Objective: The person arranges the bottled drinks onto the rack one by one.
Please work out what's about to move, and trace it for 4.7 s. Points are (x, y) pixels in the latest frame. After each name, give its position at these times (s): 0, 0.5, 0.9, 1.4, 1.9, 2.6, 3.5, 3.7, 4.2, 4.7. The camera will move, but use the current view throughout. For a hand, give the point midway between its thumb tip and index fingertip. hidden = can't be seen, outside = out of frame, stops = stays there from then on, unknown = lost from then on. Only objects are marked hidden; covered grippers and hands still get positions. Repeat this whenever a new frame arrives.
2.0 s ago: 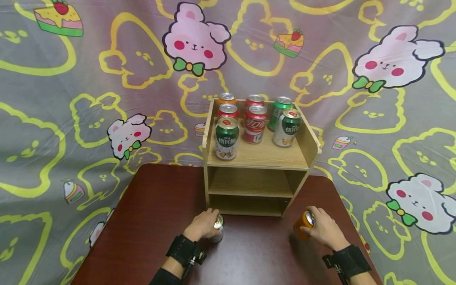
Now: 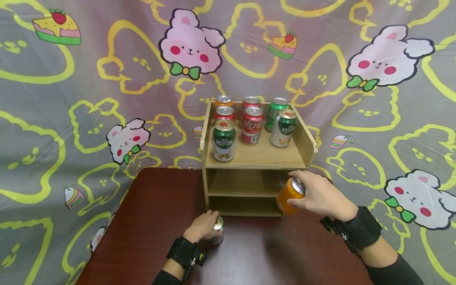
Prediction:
orange Fanta can: (291, 196) (289, 183) (289, 174) (286, 164) (284, 160) (278, 154) (274, 150) (274, 150) (272, 149) (270, 149)
right hand: (289, 190) (286, 178) (285, 169) (283, 158) (280, 153) (272, 143) (268, 135) (268, 135) (265, 138) (264, 135)

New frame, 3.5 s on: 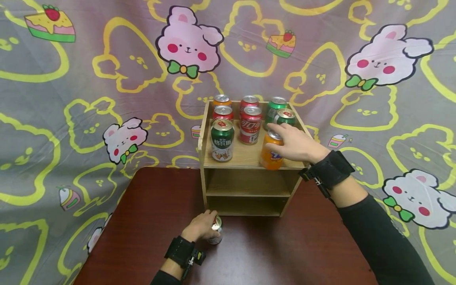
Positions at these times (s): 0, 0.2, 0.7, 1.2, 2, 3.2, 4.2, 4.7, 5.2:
left hand: (218, 225) (218, 225) (218, 224) (218, 225) (218, 224) (218, 223) (200, 226) stops

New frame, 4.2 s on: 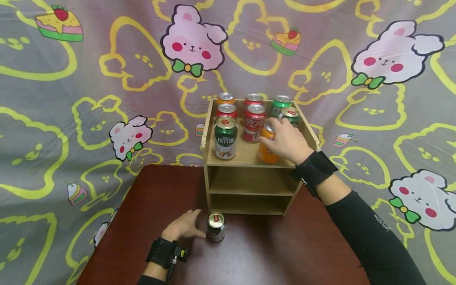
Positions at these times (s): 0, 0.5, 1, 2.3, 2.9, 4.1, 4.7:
orange Fanta can: (269, 145) (274, 145) (282, 145) (292, 144) stops
right hand: (263, 130) (269, 132) (276, 131) (287, 130) stops

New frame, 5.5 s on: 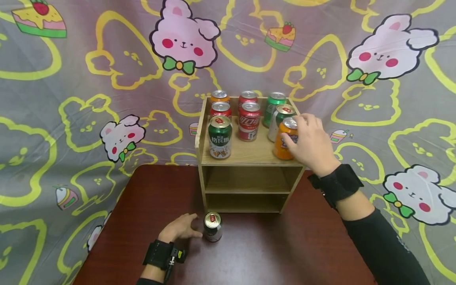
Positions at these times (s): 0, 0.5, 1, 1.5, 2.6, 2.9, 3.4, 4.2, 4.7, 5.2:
green and white can with gold top: (212, 226) (212, 226) (212, 226) (212, 226) (212, 226) (211, 226) (211, 225) (212, 225) (216, 228) (222, 225)
right hand: (288, 127) (280, 158) (270, 177) (258, 198) (219, 224) (213, 223) (209, 222) (208, 224) (212, 229) (217, 226)

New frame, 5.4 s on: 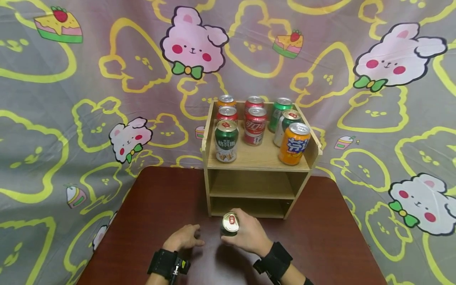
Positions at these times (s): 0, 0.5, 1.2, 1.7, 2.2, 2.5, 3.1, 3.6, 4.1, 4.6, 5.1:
green and white can with gold top: (230, 226) (241, 217) (252, 201) (261, 185) (264, 165) (264, 159) (262, 154) (262, 149) (261, 147) stops
right hand: (225, 227) (236, 214) (248, 197) (257, 180) (261, 160) (260, 153) (260, 146) (258, 139) (258, 136) stops

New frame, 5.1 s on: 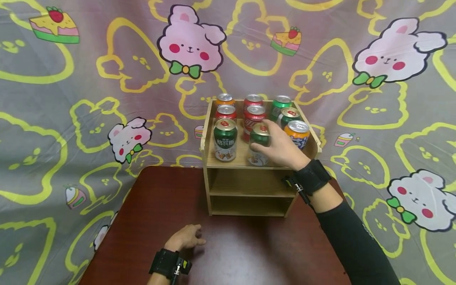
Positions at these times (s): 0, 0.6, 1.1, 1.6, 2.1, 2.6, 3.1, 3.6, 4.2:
right hand: (257, 132) (254, 130) (254, 130) (254, 129) (255, 126) (255, 122) (254, 125) (252, 126) (250, 127)

